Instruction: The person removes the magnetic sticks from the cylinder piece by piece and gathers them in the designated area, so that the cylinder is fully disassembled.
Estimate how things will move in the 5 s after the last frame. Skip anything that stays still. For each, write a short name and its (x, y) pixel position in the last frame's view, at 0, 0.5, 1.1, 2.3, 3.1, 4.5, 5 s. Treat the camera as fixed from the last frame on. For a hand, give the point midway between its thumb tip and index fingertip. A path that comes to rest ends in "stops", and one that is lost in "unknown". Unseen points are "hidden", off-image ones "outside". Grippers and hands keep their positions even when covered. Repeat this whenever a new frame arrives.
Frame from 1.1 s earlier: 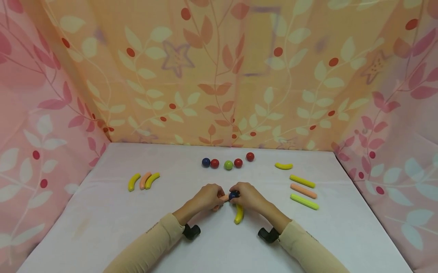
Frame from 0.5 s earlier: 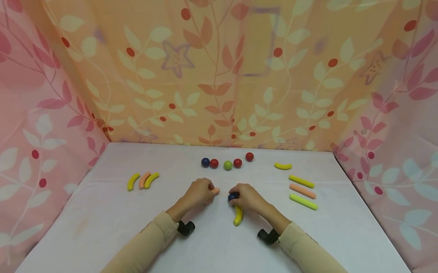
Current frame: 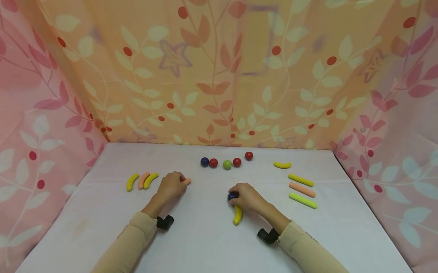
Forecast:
pink curved magnetic stick: (187, 182) (162, 177) (157, 178) (153, 180) stops
dark blue ball: (233, 196) (233, 196) (233, 196) (231, 196) (226, 198) (222, 194) (222, 194)
yellow curved magnetic stick: (238, 214) (238, 214) (239, 214) (233, 214) (234, 214) (233, 201) (234, 201)
left hand: (186, 184) (160, 179) (155, 179) (206, 194) (229, 200) (223, 197) (223, 197)

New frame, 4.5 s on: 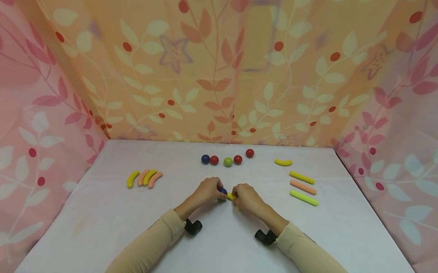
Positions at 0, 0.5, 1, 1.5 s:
dark blue ball: (223, 192) (223, 191) (212, 184) (194, 162)
left hand: (223, 195) (223, 195) (212, 187) (193, 164)

